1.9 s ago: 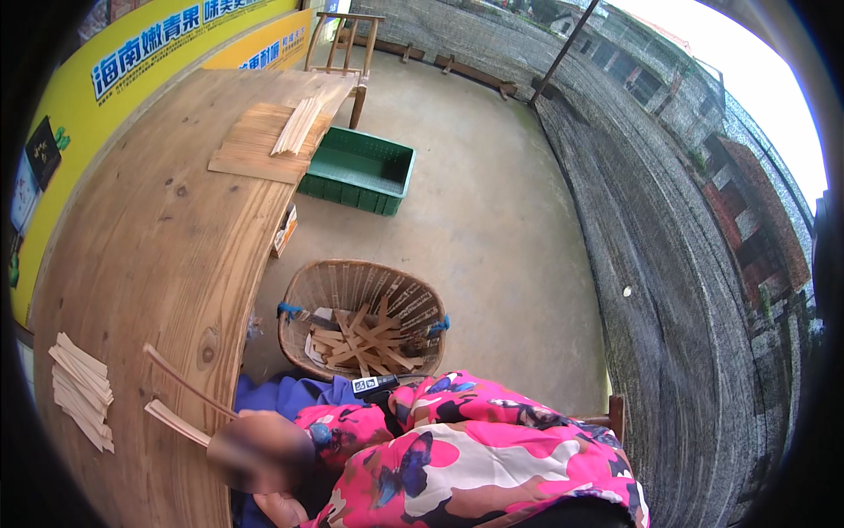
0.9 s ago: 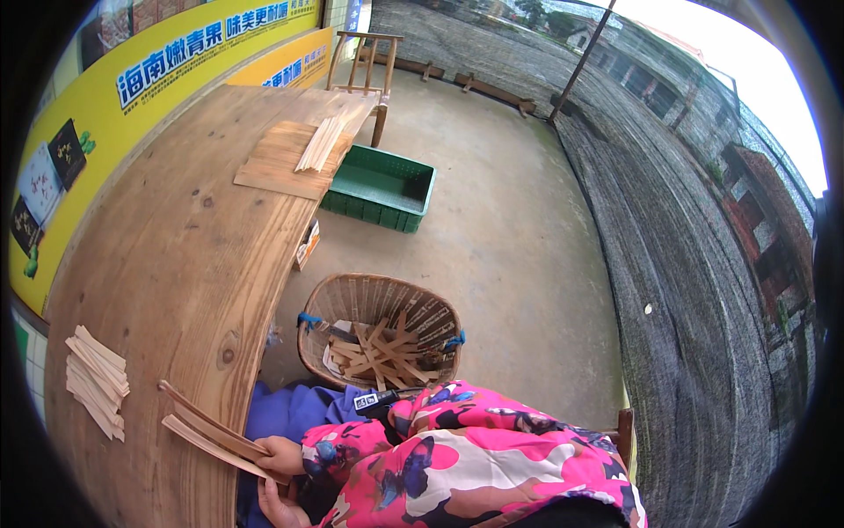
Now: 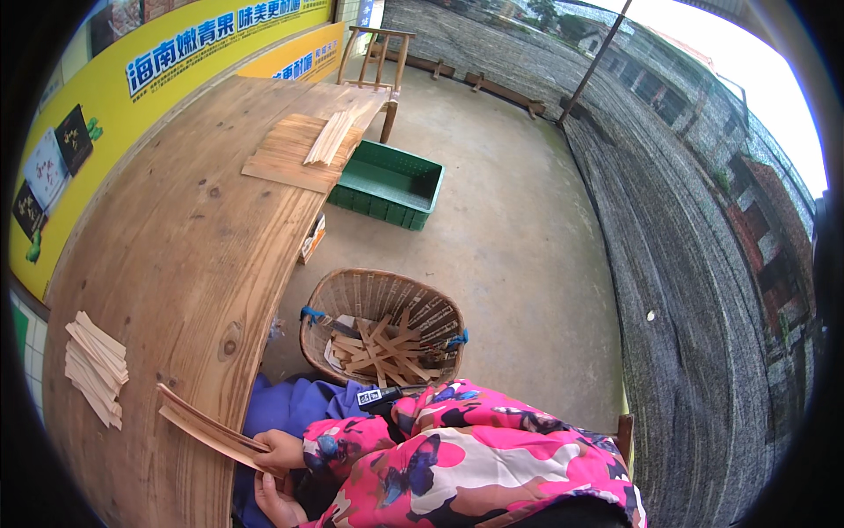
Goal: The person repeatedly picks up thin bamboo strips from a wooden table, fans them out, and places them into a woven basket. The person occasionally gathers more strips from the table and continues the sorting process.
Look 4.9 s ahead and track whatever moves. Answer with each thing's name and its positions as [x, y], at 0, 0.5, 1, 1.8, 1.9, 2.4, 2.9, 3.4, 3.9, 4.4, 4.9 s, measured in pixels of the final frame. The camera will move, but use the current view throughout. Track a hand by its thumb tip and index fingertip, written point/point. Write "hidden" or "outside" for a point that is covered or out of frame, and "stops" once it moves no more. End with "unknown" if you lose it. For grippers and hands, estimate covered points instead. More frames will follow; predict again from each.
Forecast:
thin bunch of bamboo strips: [218, 434] [219, 427] [218, 439] [196, 417] [196, 416] [192, 414] [216, 397] [274, 218] [315, 132] [323, 126] [326, 132]
left hand: [264, 477]/[265, 465] [263, 474]/[260, 463] [275, 472]/[270, 461] [184, 456]/[177, 443] [186, 456]/[178, 442] [182, 453]/[171, 436] [191, 455]/[185, 442] [207, 452]/[205, 444] [210, 460]/[211, 451] stops
right hand: [253, 461]/[259, 458] [257, 450]/[256, 447] [255, 462]/[261, 455] [219, 398]/[212, 380] [215, 392]/[208, 374] [209, 386]/[199, 375] [250, 355]/[249, 349] [313, 226]/[320, 221] [314, 145]/[319, 132] [307, 145]/[311, 138] [320, 146]/[320, 136]

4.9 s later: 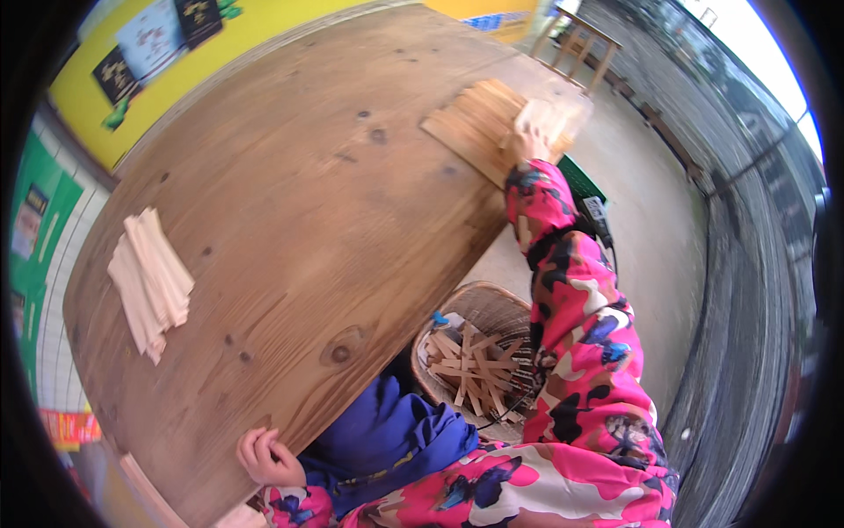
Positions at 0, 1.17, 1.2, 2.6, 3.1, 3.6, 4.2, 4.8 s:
thick bundle of bamboo strips: [152, 494] [139, 474] [139, 475] [189, 440] [233, 443] [277, 446] [357, 410] [376, 396]
single bamboo strip: hidden hidden hidden hidden hidden hidden [417, 372] [401, 392]
left hand: [268, 441]/[273, 435] [167, 494]/[145, 485] [167, 494]/[145, 485] [209, 466]/[184, 455] [244, 472]/[218, 453] [300, 485]/[311, 466] [367, 448]/[376, 422] [398, 452]/[391, 420]
right hand: [521, 133]/[524, 122] [369, 456]/[363, 457] [369, 457]/[363, 457] [346, 453]/[339, 453] [267, 446]/[244, 436] [281, 445]/[276, 438] [414, 387]/[410, 374] [392, 414]/[411, 406]

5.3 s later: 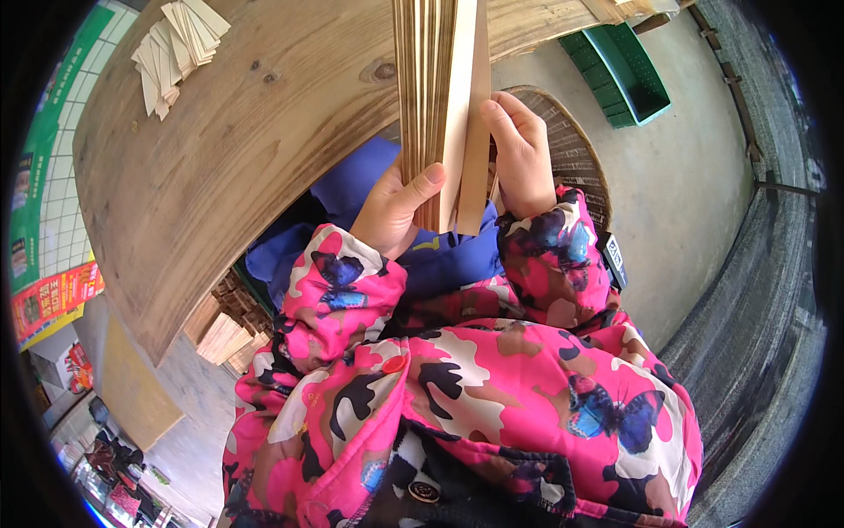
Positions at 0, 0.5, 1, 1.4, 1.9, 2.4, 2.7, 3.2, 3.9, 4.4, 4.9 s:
thick bundle of bamboo strips: [435, 106] [413, 87] [336, 131] [302, 169] [352, 181] [297, 189] [299, 195] [276, 196] [256, 206] [319, 192] [303, 175]
single bamboo strip: [476, 119] [462, 105] outside hidden hidden hidden hidden hidden hidden hidden hidden
left hand: [438, 161]/[451, 144] [434, 174]/[428, 143] [371, 200]/[371, 189] [335, 236]/[339, 222] [371, 264]/[367, 234] [323, 222]/[291, 209] [327, 221]/[294, 218] [322, 257]/[327, 227] [290, 243]/[274, 242] [343, 235]/[333, 228] [331, 237]/[321, 229]
right hand: [485, 100]/[468, 113] [459, 134]/[454, 137] [569, 12]/[569, 14] [555, 1]/outside [322, 78]/[322, 77] [251, 93]/[255, 90] [246, 108]/[255, 104] [207, 104]/[219, 104] [218, 120]/[233, 125] [280, 104]/[283, 103] [256, 74]/[264, 68]

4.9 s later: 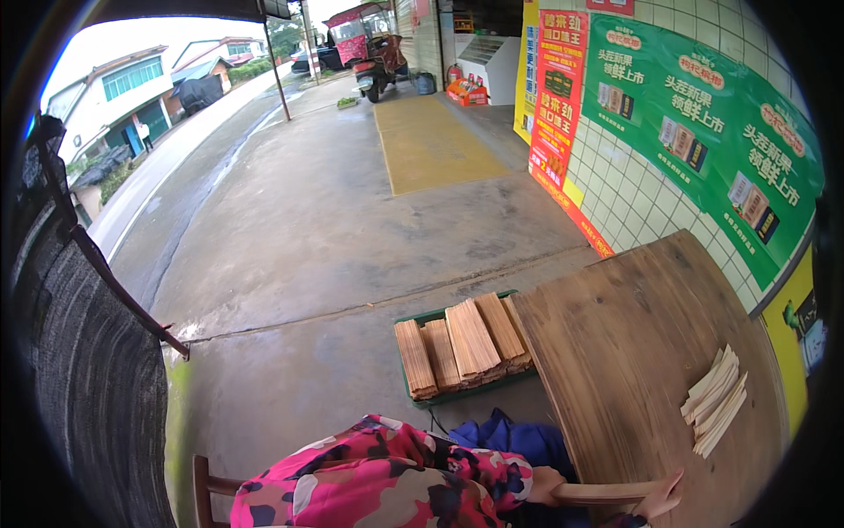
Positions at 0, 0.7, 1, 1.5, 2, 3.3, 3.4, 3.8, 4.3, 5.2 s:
thick bundle of bamboo strips: [604, 492] [623, 493] [609, 492] [606, 499] [606, 501] [603, 492] [602, 491] [598, 495] [602, 509] outside
loose bunch of bamboo strips: hidden hidden hidden hidden hidden hidden hidden hidden [601, 465] [574, 377]
left hand: [556, 506]/[558, 494] [573, 522]/[566, 521] [578, 509]/outside [570, 527]/outside outside [565, 505]/[562, 506] [565, 505]/[564, 506] [572, 503]/[574, 500] [566, 500]/[560, 508] [552, 392]/[541, 369]
right hand: [679, 469]/[677, 467] [681, 520]/[688, 509] outside outside outside [564, 516]/[568, 516] [565, 520]/[569, 518] outside/[565, 523] [571, 523]/[564, 520] outside

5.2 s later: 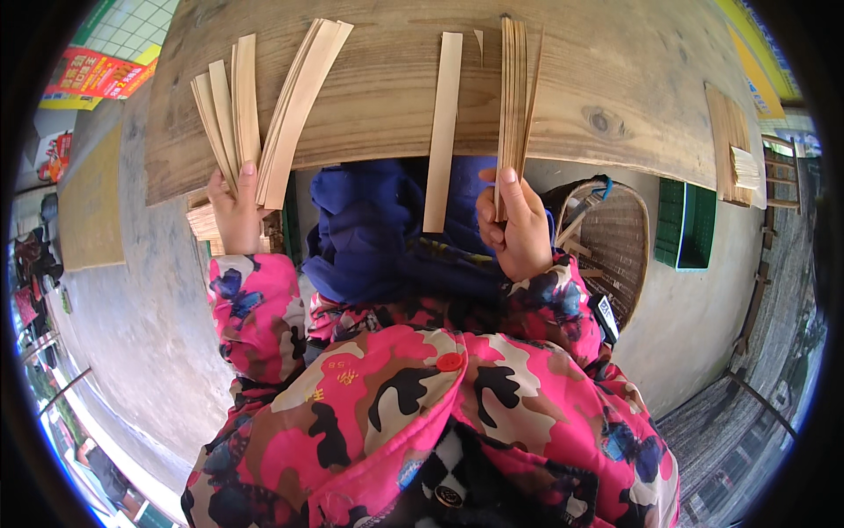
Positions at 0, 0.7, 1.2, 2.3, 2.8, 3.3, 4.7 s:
thick bundle of bamboo strips: [514, 119] [505, 128] [451, 114] [373, 122] [397, 119] [478, 195] [423, 120]
left hand: [249, 167]/[234, 168] [490, 188]/[499, 199] [453, 197]/[472, 187] [384, 208]/[390, 202] [388, 195]/[397, 205] [407, 223]/[434, 250] [429, 188]/[442, 190]
right hand: [512, 168]/[483, 176] [509, 186]/[480, 203] [466, 207]/[461, 200] [462, 60]/[464, 52] [636, 199]/[645, 194] [481, 188]/[455, 168] [469, 184]/[451, 187]

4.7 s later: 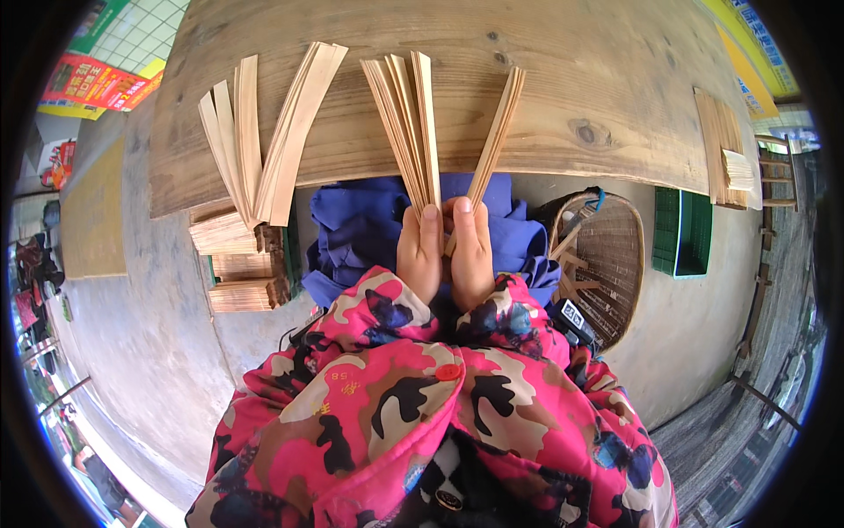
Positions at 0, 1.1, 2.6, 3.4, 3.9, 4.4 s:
thick bundle of bamboo strips: [422, 139] [443, 138] [432, 165] [426, 163] [422, 161] [417, 163]
single bamboo strip: hidden hidden [455, 163] [464, 168] [481, 171] [482, 171]
left hand: [428, 204]/[441, 206] [466, 206]/[463, 201] [437, 229]/[444, 227] [442, 231]/[443, 229] [442, 229]/[442, 218] [424, 223]/[439, 220]
right hand: [466, 200]/[449, 203] [476, 207]/[451, 194] [449, 209]/[444, 212] [465, 204]/[446, 206] [469, 201]/[450, 203] [470, 198]/[454, 204]

